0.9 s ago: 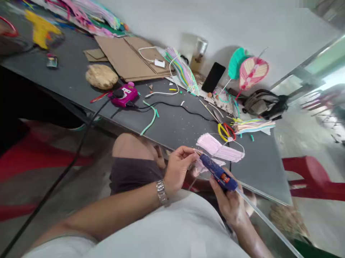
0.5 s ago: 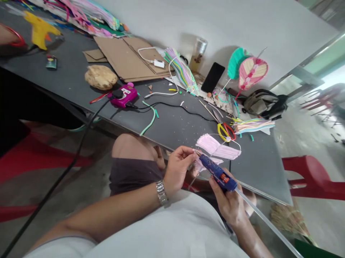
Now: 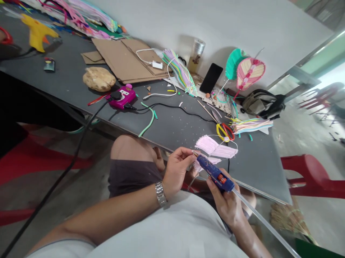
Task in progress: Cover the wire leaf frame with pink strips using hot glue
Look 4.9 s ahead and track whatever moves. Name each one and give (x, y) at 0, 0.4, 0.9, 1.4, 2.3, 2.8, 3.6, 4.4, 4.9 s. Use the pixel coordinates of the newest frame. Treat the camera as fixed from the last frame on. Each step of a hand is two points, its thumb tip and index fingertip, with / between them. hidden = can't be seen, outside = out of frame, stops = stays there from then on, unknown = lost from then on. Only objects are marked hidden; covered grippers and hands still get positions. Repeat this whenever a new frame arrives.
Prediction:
blue hot glue gun: (216, 173) (215, 173) (231, 172) (271, 162) (249, 152) (252, 153) (254, 157) (259, 164) (258, 165)
left hand: (200, 155)/(193, 155) (199, 156)/(193, 155) (198, 153)/(191, 153) (198, 150)/(190, 149) (200, 144)/(193, 143) (197, 140)/(195, 144) (202, 144)/(197, 145) (200, 142)/(190, 137) (201, 147)/(195, 149)
right hand: (209, 179)/(210, 181) (209, 179)/(210, 180) (219, 177)/(216, 177) (250, 159)/(252, 160) (234, 152)/(232, 151) (235, 153)/(235, 151) (233, 154)/(234, 153) (235, 158)/(236, 157) (233, 160)/(235, 159)

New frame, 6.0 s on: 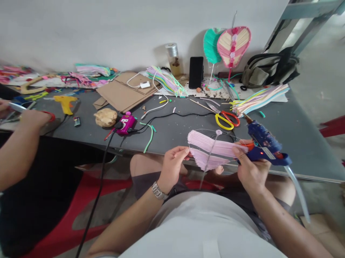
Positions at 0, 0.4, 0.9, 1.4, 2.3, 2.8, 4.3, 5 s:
blue hot glue gun: (266, 143) (262, 144) (254, 131) (256, 132) (266, 132) (284, 147) stops
wire leaf frame with pink strips: (211, 151) (210, 153) (213, 148) (213, 149) (217, 149) (200, 142) (202, 144) (188, 137)
left hand: (190, 148)/(192, 152) (192, 151)/(190, 153) (203, 155)/(200, 151) (197, 148)/(196, 149) (217, 161)/(217, 159) (203, 152)/(203, 147) (203, 153)/(203, 148) (189, 148)/(185, 145)
right hand: (233, 148)/(238, 147) (231, 148)/(236, 145) (235, 138)/(237, 136) (234, 140)/(238, 137) (250, 139)/(246, 137) (275, 143)/(273, 146) (213, 150)/(217, 154) (258, 103)/(256, 106)

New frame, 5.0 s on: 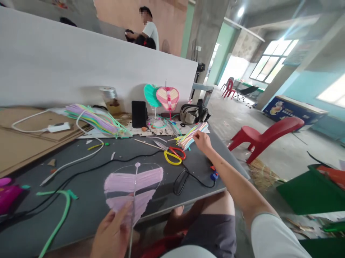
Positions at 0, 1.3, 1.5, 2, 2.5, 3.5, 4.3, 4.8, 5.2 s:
wire leaf frame with pink strips: (134, 190) (136, 189) (134, 190) (138, 197) (146, 204) (145, 205) (133, 201) (154, 200) (155, 203)
long pink strip: hidden (190, 119) (180, 104) (166, 178) (184, 181) (178, 188) (190, 193) (184, 198) (184, 196)
left hand: (136, 205)/(131, 202) (139, 206)/(131, 202) (138, 202)/(135, 196) (126, 205)/(136, 199) (132, 213)/(142, 204) (132, 208)/(142, 205) (148, 221)/(160, 216) (146, 214)/(147, 205) (145, 216)/(146, 208)
right hand: (193, 137)/(192, 139) (196, 117)/(194, 117) (187, 110)/(186, 111) (169, 180)/(169, 182) (180, 172)/(183, 174) (170, 184)/(180, 186) (187, 179)/(177, 187) (175, 187)/(178, 190) (175, 189)/(180, 191)

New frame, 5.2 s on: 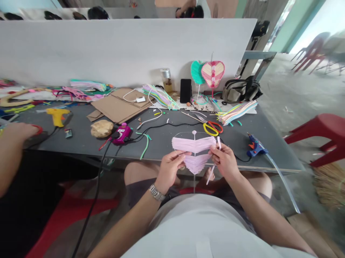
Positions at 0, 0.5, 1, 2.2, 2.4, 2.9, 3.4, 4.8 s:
wire leaf frame with pink strips: (195, 151) (193, 150) (195, 148) (195, 155) (195, 156) (194, 157) (191, 155) (195, 161)
long pink strip: (217, 154) (215, 159) (223, 150) (221, 154) (221, 154) (219, 150) (218, 150) (221, 157)
left hand: (188, 155)/(188, 153) (192, 158)/(192, 154) (196, 156)/(195, 154) (190, 147)/(188, 148) (191, 146)/(188, 147) (190, 146)/(187, 147) (187, 145)/(184, 146) (200, 153)/(205, 152)
right hand: (210, 146)/(214, 151) (210, 146)/(212, 150) (218, 142)/(210, 150) (211, 149)/(213, 155) (210, 149)/(213, 154) (210, 148)/(211, 150) (207, 154)/(208, 147) (205, 153)/(207, 150)

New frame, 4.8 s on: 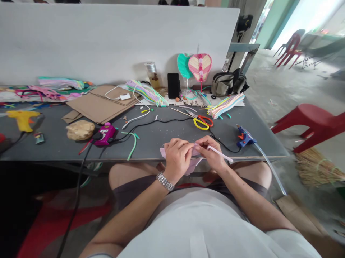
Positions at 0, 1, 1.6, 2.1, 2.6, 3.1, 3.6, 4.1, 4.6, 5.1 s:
long pink strip: (211, 149) (215, 144) (217, 147) (213, 148) (201, 149) (202, 149) (201, 148) (201, 141) (197, 140) (205, 139)
left hand: (191, 147)/(196, 146) (173, 145)/(172, 143) (174, 145)/(175, 141) (174, 144)/(175, 146) (172, 144)/(172, 147) (171, 145)/(174, 143) (167, 143)/(171, 146) (167, 145)/(168, 147) (168, 146)/(169, 149) (173, 145)/(172, 147)
right hand: (195, 147)/(198, 144) (206, 135)/(208, 133) (187, 150)/(191, 152) (185, 155)/(187, 154) (188, 150)/(189, 152) (181, 145)/(179, 147) (182, 145)/(179, 148) (178, 146)/(173, 149) (177, 148)/(174, 149) (178, 145)/(175, 144)

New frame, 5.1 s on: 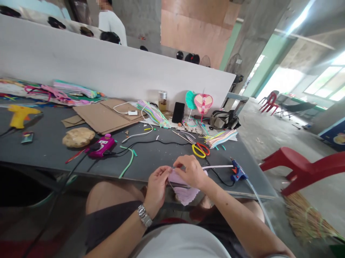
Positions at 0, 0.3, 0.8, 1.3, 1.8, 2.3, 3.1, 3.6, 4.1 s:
long pink strip: (204, 168) (202, 169) (186, 172) (185, 172) (186, 173) (186, 174) (186, 175) (188, 171) (193, 170)
right hand: (177, 170)/(174, 169) (176, 170)/(176, 170) (175, 168)/(174, 170) (175, 168)/(175, 171) (174, 169)/(175, 172) (174, 170)/(175, 173) (173, 171)/(174, 174) (188, 174)/(188, 170) (190, 170)/(186, 172)

